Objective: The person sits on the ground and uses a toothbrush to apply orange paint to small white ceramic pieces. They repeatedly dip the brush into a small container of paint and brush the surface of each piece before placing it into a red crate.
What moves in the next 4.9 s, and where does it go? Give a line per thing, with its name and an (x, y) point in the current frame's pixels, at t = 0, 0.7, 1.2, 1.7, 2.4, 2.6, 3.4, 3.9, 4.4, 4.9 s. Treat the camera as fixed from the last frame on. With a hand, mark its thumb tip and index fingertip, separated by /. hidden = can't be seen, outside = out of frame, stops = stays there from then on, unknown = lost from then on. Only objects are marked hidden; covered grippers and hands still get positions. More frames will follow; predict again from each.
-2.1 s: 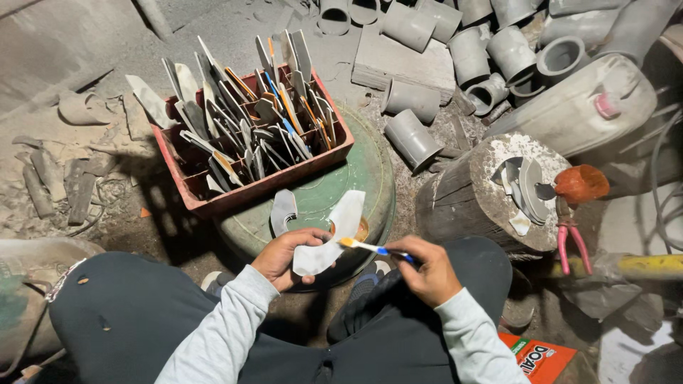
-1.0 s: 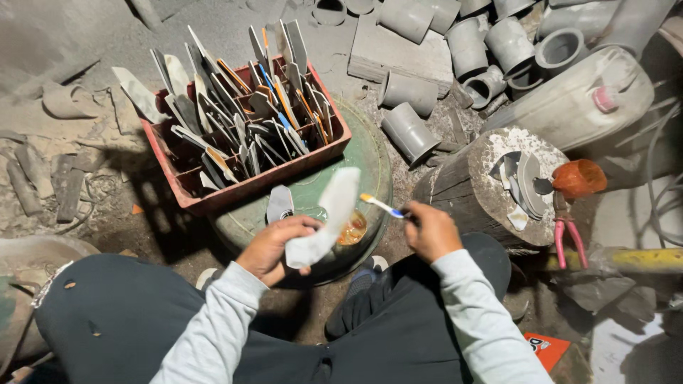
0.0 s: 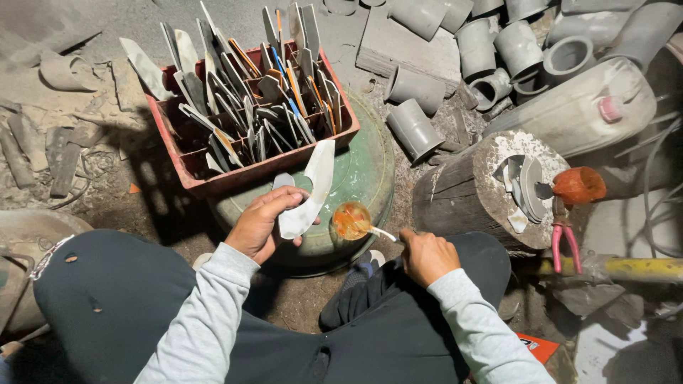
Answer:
blue and white toothbrush: (393, 238) (392, 216) (390, 209) (376, 241) (383, 238) (397, 209) (386, 225) (423, 200) (410, 207) (467, 194)
white curved flat piece: (316, 196) (339, 226) (342, 228) (341, 221) (345, 227) (350, 239) (351, 235) (352, 233) (356, 237) (368, 248)
left hand: (296, 196)/(308, 197) (316, 221)/(330, 219) (319, 228)/(333, 225) (314, 220)/(328, 218) (317, 228)/(331, 226) (323, 235)/(335, 236) (324, 233)/(344, 235) (320, 231)/(341, 229) (326, 235)/(348, 235) (333, 249)/(358, 248)
right hand: (408, 250)/(405, 238) (408, 226)/(402, 212) (412, 228)/(400, 209) (402, 254)/(390, 237) (412, 248)/(398, 232) (423, 222)/(413, 206) (411, 238)/(402, 222) (436, 216)/(436, 202) (430, 223)/(426, 206) (456, 221)/(457, 199)

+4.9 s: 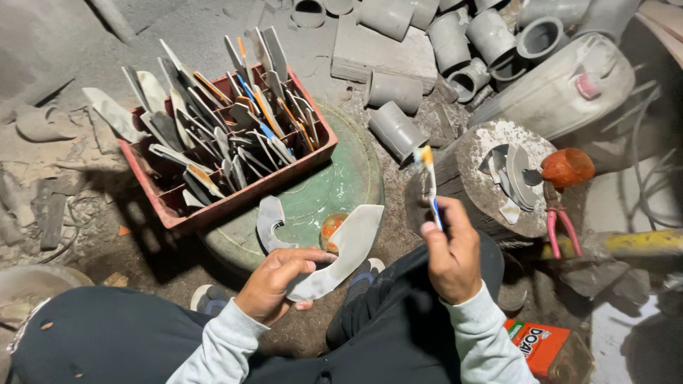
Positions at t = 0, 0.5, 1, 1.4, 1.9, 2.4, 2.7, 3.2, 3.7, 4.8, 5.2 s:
blue and white toothbrush: (433, 195) (408, 191) (468, 180) (420, 196) (506, 185) (503, 222) (493, 225) (404, 264) (439, 212) (363, 250) (383, 244)
white curved flat piece: (344, 261) (358, 259) (352, 258) (364, 260) (358, 262) (364, 277) (363, 277) (353, 267) (346, 259) (304, 252) (315, 285)
left hand: (307, 267)/(333, 262) (326, 273)/(348, 266) (324, 269)/(345, 262) (333, 274)/(354, 266) (329, 275)/(349, 265) (326, 282)/(353, 278) (325, 282)/(350, 278) (321, 271)/(344, 265) (315, 264)/(334, 259) (334, 265)/(325, 227) (286, 250)/(341, 264)
right hand: (426, 224)/(424, 201) (381, 232)/(394, 200) (436, 205)/(446, 184) (384, 233)/(409, 206) (474, 209)/(485, 190) (474, 239)/(495, 223) (495, 240)/(489, 222) (419, 272)/(414, 259) (450, 225)/(447, 212) (333, 283)/(339, 248) (366, 279)/(361, 239)

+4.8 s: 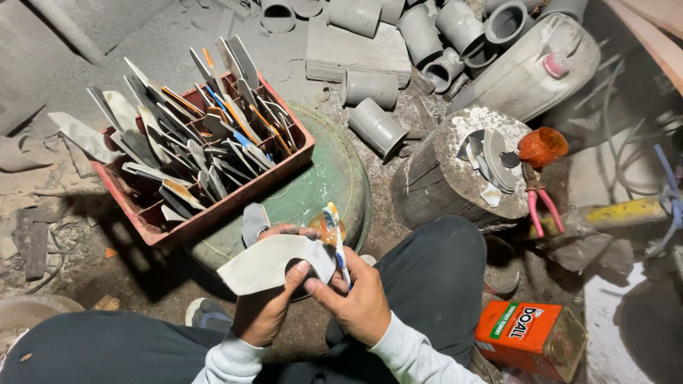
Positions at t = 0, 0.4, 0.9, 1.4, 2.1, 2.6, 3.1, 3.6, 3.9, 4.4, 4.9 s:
blue and white toothbrush: (338, 247) (357, 240) (351, 229) (335, 234) (355, 221) (328, 237) (348, 222) (356, 221) (331, 234) (337, 236) (344, 229)
white curved flat piece: (277, 256) (290, 288) (287, 277) (265, 241) (261, 234) (292, 241) (286, 239) (291, 240) (296, 241) (298, 242) (293, 236)
left hand: (307, 266)/(297, 228) (256, 255)/(315, 264) (260, 272)/(307, 271) (256, 253)/(268, 238) (246, 240)/(269, 233) (272, 242)/(304, 243) (267, 249)/(298, 246) (272, 250)/(304, 245) stops
right hand: (310, 283)/(314, 248) (343, 276)/(335, 237) (342, 272)/(336, 204) (350, 239)/(336, 224) (372, 226)/(366, 223) (355, 243)/(346, 226) (366, 241)/(358, 227) (372, 235)/(364, 219) (355, 252)/(344, 236) (357, 252)/(346, 236) (368, 248)/(359, 228)

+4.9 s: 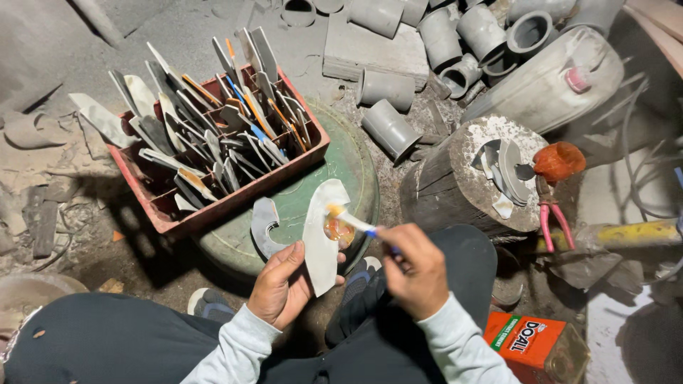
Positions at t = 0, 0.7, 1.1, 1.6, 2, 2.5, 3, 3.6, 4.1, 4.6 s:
blue and white toothbrush: (368, 229) (369, 226) (385, 210) (401, 201) (382, 219) (381, 221) (404, 205) (390, 207) (383, 206) (392, 203)
white curved flat piece: (317, 233) (322, 234) (329, 237) (325, 232) (319, 229) (318, 232) (123, 188) (105, 155) hidden hidden
left hand: (297, 243)/(328, 239) (299, 247)/(332, 244) (305, 251)/(336, 246) (301, 243)/(332, 239) (297, 246)/(330, 240) (297, 246)/(327, 238) (131, 232)/(171, 185) (101, 178)/(112, 142) (137, 166)/(139, 152) (128, 159)/(126, 142)
right hand: (391, 250)/(384, 230) (398, 242)/(387, 224) (404, 231)/(394, 215) (414, 223)/(408, 205) (400, 239)/(391, 218) (393, 238)/(388, 220) (415, 221)/(410, 211) (405, 223)/(401, 212) (397, 218)/(391, 210) (407, 212)/(395, 213)

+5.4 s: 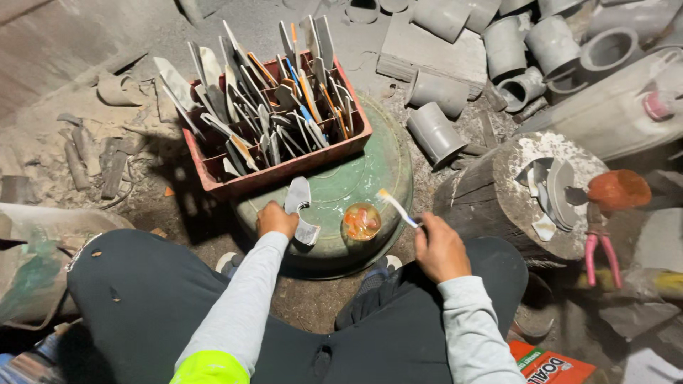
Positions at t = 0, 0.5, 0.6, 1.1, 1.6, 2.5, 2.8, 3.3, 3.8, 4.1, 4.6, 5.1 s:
blue and white toothbrush: (406, 217) (393, 221) (394, 220) (398, 221) (402, 214) (383, 221) (385, 222) (389, 227) (406, 237) (408, 247) (401, 218) (399, 208)
gray curved flat piece with black markings: (293, 210) (302, 212) (302, 206) (296, 227) (203, 248) (291, 178) (306, 192) (319, 188) (313, 194) (313, 191) (325, 194) (332, 199)
left hand: (294, 214)/(279, 209) (294, 207)/(301, 209) (289, 200)/(303, 200) (282, 241)/(294, 221) (185, 271)/(227, 253) (270, 181)/(285, 183) (286, 198)/(299, 193) (303, 194)/(315, 187) (292, 194)/(305, 191) (292, 195)/(305, 189) (304, 197)/(317, 193) (317, 197)/(327, 198)
right hand: (418, 229)/(417, 219) (407, 231)/(409, 218) (408, 230)/(410, 218) (410, 230)/(411, 223) (414, 227)/(416, 218) (391, 232)/(388, 215) (390, 235)/(393, 218) (403, 228)/(401, 220) (418, 246)/(422, 239) (416, 256)/(420, 248) (416, 235)/(411, 227) (409, 226)/(410, 213)

